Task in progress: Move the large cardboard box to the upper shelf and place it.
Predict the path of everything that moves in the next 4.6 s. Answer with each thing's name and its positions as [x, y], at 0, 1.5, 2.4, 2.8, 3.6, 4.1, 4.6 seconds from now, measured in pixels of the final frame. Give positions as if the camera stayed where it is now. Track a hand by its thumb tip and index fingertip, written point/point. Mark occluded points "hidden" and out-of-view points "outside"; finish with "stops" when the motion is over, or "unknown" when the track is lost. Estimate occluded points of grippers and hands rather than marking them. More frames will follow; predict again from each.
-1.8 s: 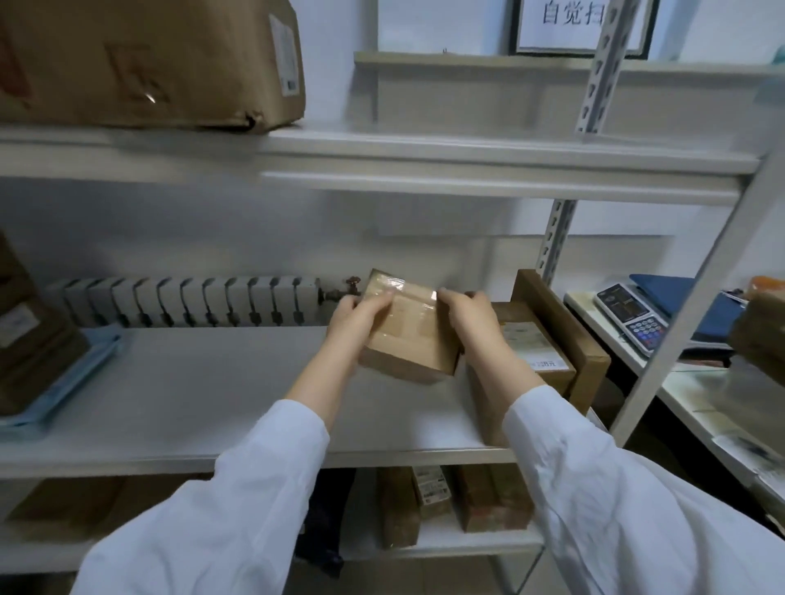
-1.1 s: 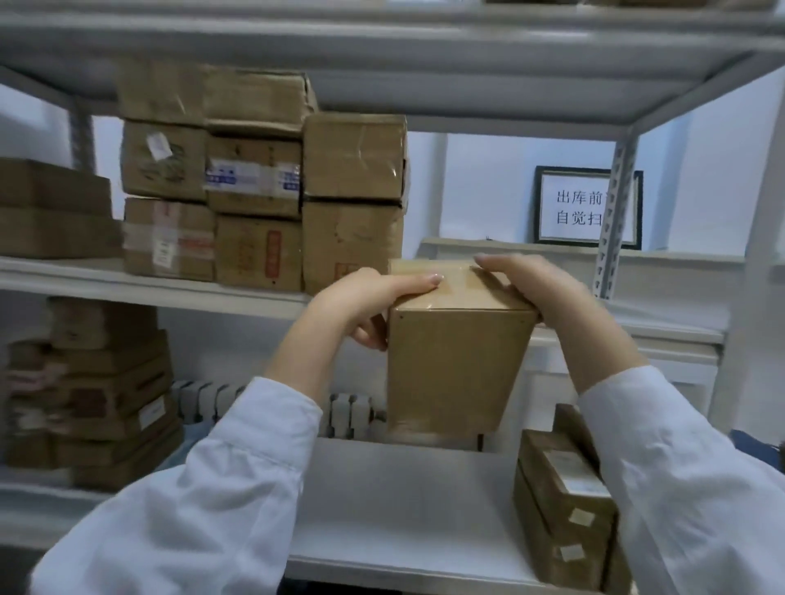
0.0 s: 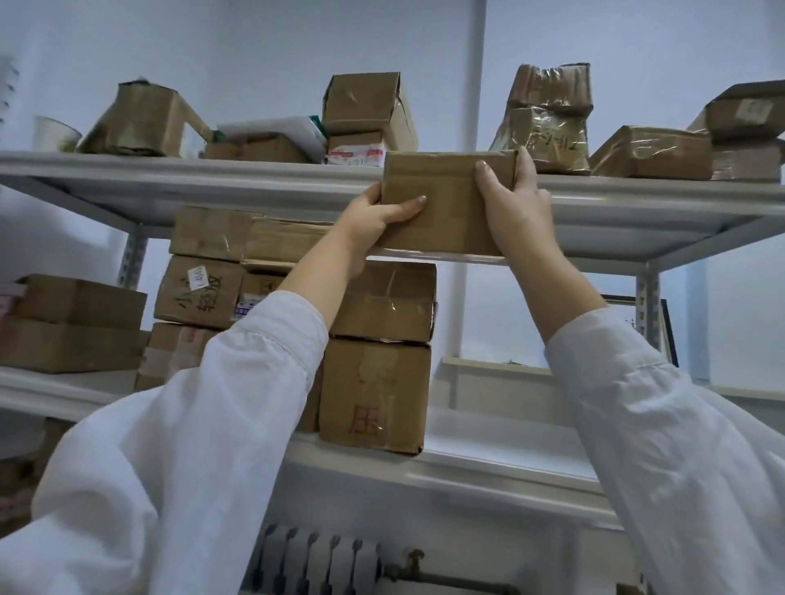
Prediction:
plain taped cardboard box: [446, 205] [391, 226] stops
left hand: [425, 204]/[412, 193] [376, 330]/[357, 305] outside outside outside outside outside
right hand: [485, 160]/[521, 141] [439, 338]/[433, 335] outside outside outside outside outside

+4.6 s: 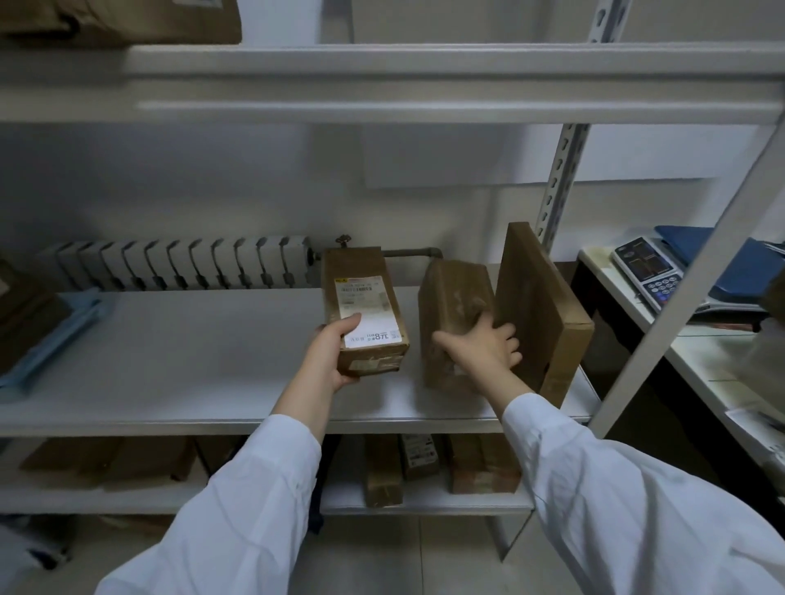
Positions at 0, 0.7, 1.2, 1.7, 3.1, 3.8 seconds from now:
small long box with white shipping label: [364, 309] [271, 334] [194, 376] [138, 350] outside outside
small long taped box with sticker: [456, 321] [397, 312] [355, 321] [301, 257] outside outside
left hand: [365, 321]/[357, 324] [265, 362]/[265, 358] [190, 414]/[212, 424] [147, 482]/[183, 416] outside outside
right hand: [433, 333]/[484, 313] [358, 363]/[419, 295] [276, 417]/[355, 300] [215, 468]/[288, 244] outside [255, 52]/outside

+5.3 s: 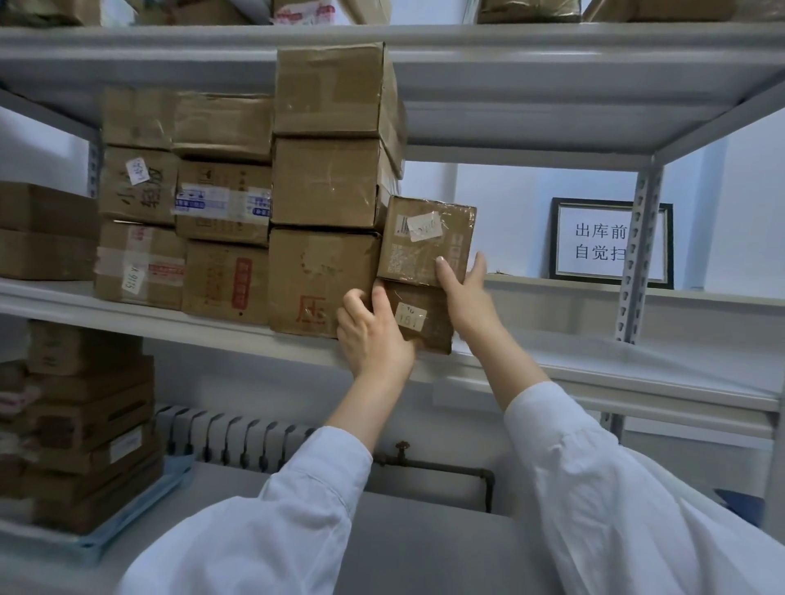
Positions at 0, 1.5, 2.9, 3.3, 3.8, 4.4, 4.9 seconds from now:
large flat cardboard box: hidden [643, 576] [590, 533] [611, 508] [594, 365] [509, 260] [488, 265]
left hand: [410, 330]/[372, 279] [634, 520]/[596, 522] [584, 453]/[568, 411] [546, 397]/[538, 369] [497, 293]/[471, 271] [525, 251]/[479, 228] [498, 275]/[461, 235]
right hand: [440, 259]/[482, 249] [638, 558]/[679, 533] [654, 434]/[675, 461] [640, 369]/[671, 380] [563, 300]/[613, 263] [498, 315]/[510, 281] [479, 291]/[473, 279]

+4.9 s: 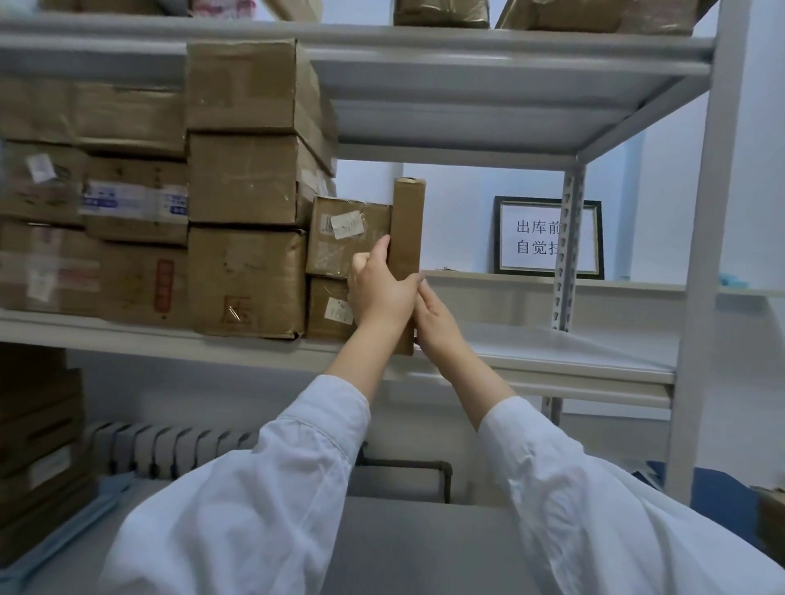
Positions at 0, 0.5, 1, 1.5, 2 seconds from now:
large flat cardboard box: [406, 258] [404, 264] [405, 264] [389, 253] [391, 259]
left hand: [418, 268]/[383, 230] [401, 275]/[376, 254] [315, 249]/[320, 252] [98, 228]/[116, 230] [143, 244]/[156, 240]
right hand: [401, 283]/[401, 273] [399, 281]/[402, 265] [418, 255]/[438, 253] [341, 225]/[403, 207] [377, 265]/[432, 243]

